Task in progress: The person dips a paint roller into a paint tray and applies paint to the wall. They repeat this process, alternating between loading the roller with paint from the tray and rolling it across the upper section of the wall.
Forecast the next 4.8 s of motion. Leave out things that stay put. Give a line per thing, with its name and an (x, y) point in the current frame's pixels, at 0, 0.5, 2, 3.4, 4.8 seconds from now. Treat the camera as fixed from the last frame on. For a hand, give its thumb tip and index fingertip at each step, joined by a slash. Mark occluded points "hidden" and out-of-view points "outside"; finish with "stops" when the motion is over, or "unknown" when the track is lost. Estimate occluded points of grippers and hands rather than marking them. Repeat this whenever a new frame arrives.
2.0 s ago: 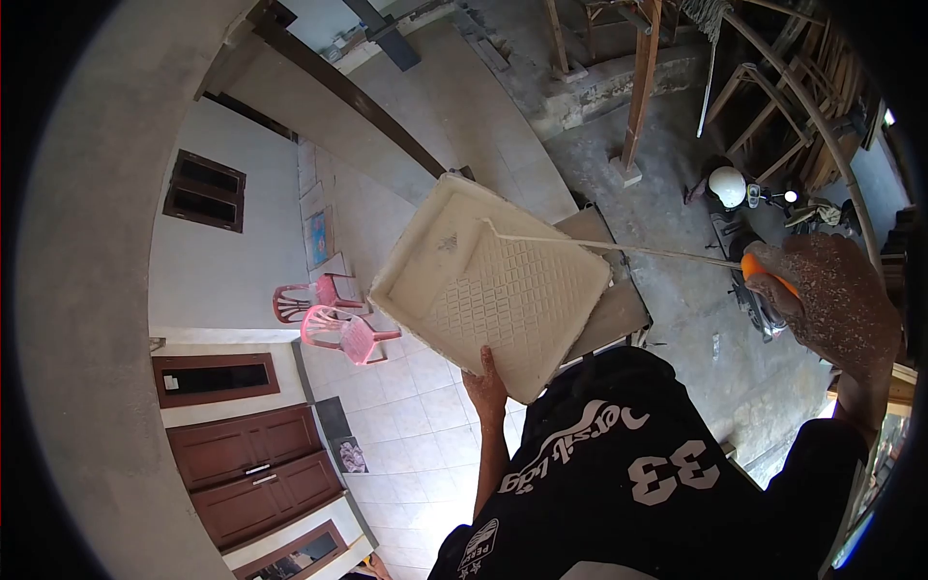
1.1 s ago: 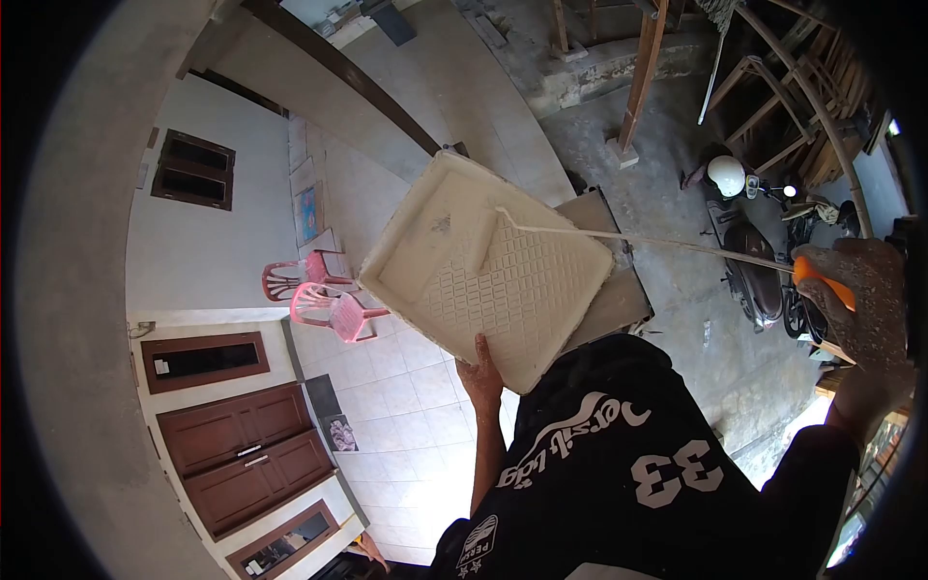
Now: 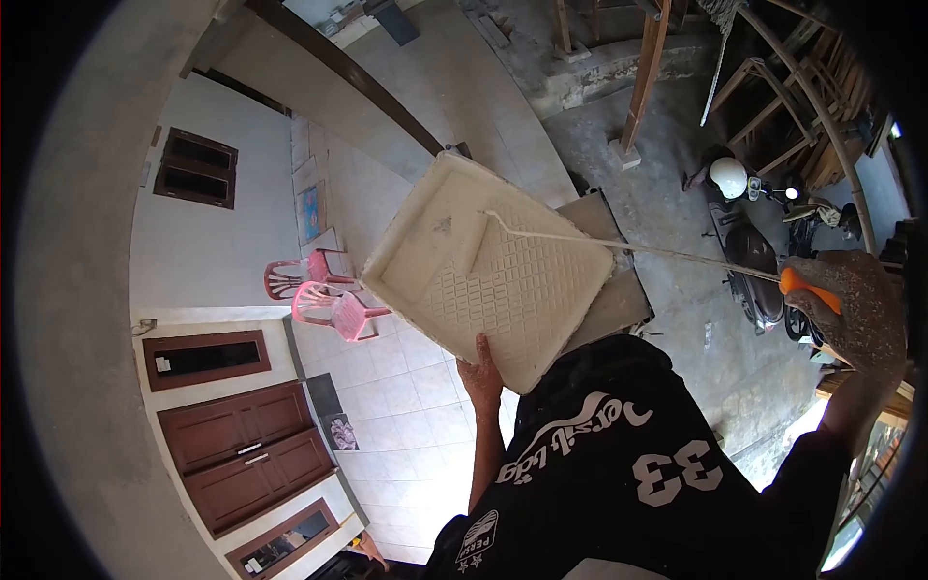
paint roller with orange handle: (655, 251) (641, 219) (557, 180) outside outside
right hand: (812, 298)/(816, 265) (817, 295)/(826, 254) (728, 310)/(708, 265) (470, 49)/(461, 25) outside

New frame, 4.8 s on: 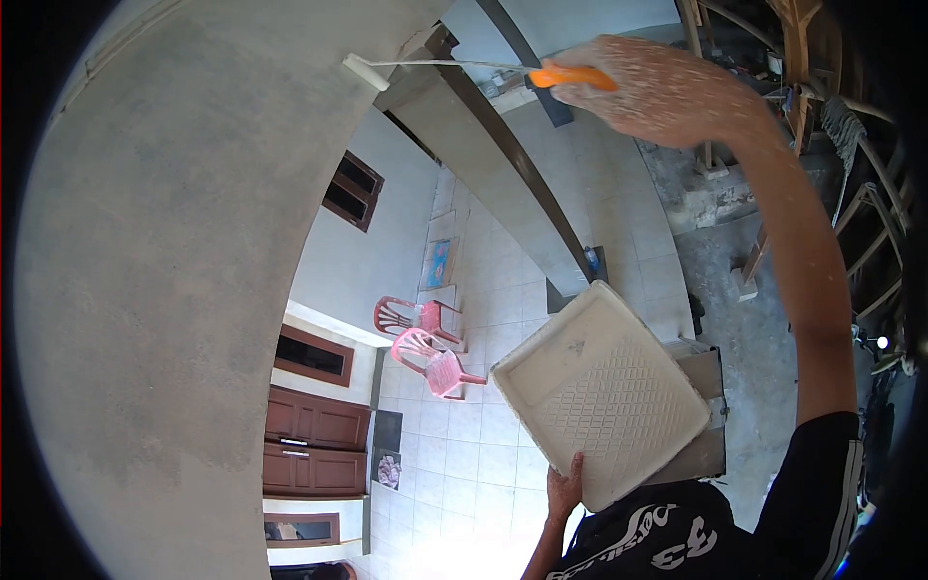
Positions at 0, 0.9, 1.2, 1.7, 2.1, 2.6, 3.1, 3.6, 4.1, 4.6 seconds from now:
paint roller with orange handle: (478, 64) (467, 60) (451, 46) (484, 89) (478, 80) (492, 94) (447, 39) (490, 60) (430, 29) (401, 8)
right hand: (576, 98)/(575, 66) (553, 95)/(560, 74) (509, 72)/(514, 69) (626, 155)/(615, 100) (625, 131)/(607, 93) (656, 161)/(640, 101) (516, 63)/(521, 50) (675, 92)/(655, 54) (522, 48)/(530, 38) (519, 13)/outside

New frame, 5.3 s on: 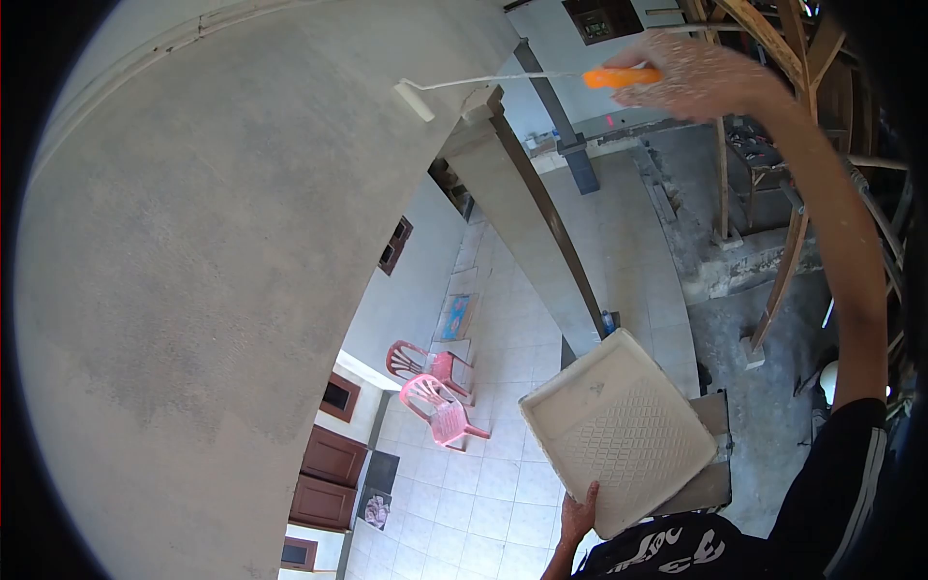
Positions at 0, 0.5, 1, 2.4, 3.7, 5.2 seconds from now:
paint roller with orange handle: (525, 75) (507, 65) (511, 58) (501, 63) (533, 78) (548, 89)
right hand: (621, 103)/(624, 69) (565, 89)/(575, 79) (579, 84)/(577, 64) (555, 93)/(556, 81) (600, 106)/(600, 88) (622, 113)/(617, 91)

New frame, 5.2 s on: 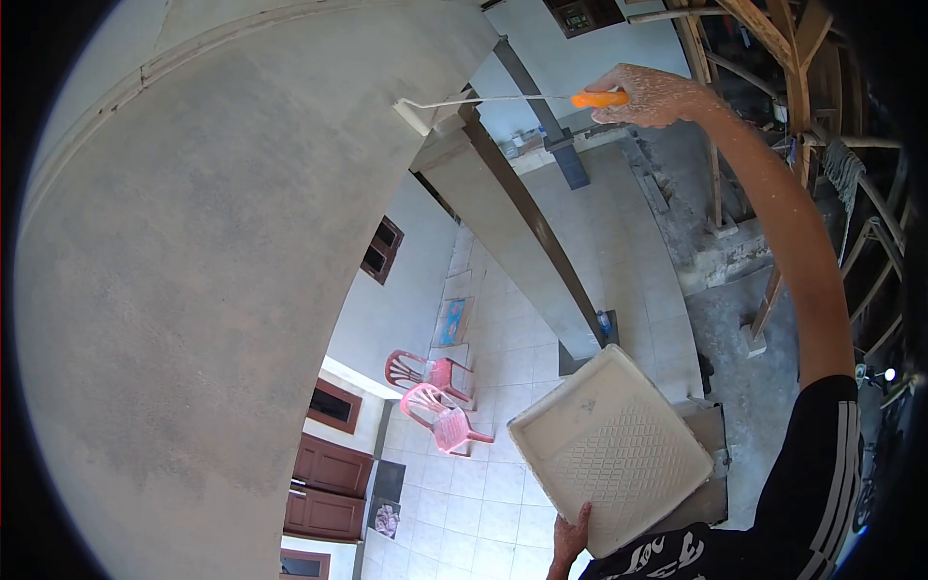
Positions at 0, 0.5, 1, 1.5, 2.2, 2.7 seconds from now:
paint roller with orange handle: (513, 99) (485, 100) (591, 164) (481, 125) (454, 80) (548, 144)
right hand: (599, 120)/(593, 94) (536, 130)/(530, 104) (731, 291)/(729, 247) (666, 202)/(648, 146) (626, 128)/(609, 74) (676, 243)/(669, 207)

